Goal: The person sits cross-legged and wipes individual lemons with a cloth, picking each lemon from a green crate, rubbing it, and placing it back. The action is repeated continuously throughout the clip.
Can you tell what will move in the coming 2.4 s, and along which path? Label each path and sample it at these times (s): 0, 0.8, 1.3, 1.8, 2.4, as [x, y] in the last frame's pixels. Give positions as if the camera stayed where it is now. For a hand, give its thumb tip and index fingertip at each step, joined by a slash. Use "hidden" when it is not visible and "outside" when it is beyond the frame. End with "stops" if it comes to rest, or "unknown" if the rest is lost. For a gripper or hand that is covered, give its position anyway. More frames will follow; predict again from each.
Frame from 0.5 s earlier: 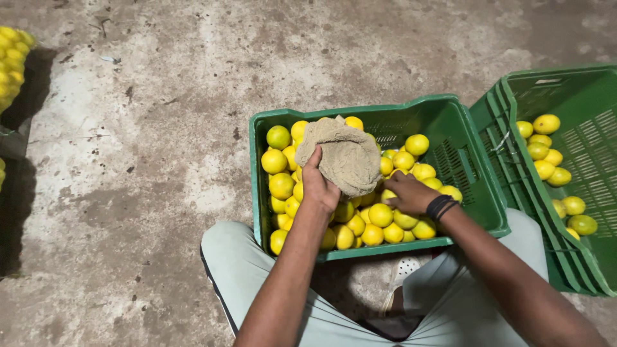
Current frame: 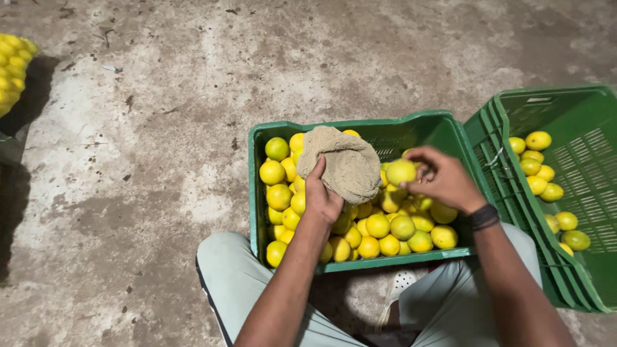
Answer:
beige cloth: [342, 164] [338, 157] [333, 154] [327, 150] [325, 151]
greenish-yellow lemon: [401, 173] [355, 160] [350, 161] [339, 168] [335, 168]
right hand: [403, 189]/[399, 162] [359, 170]/[357, 141] [357, 166]/[357, 145] [344, 177]/[347, 150] [346, 171]/[342, 151]

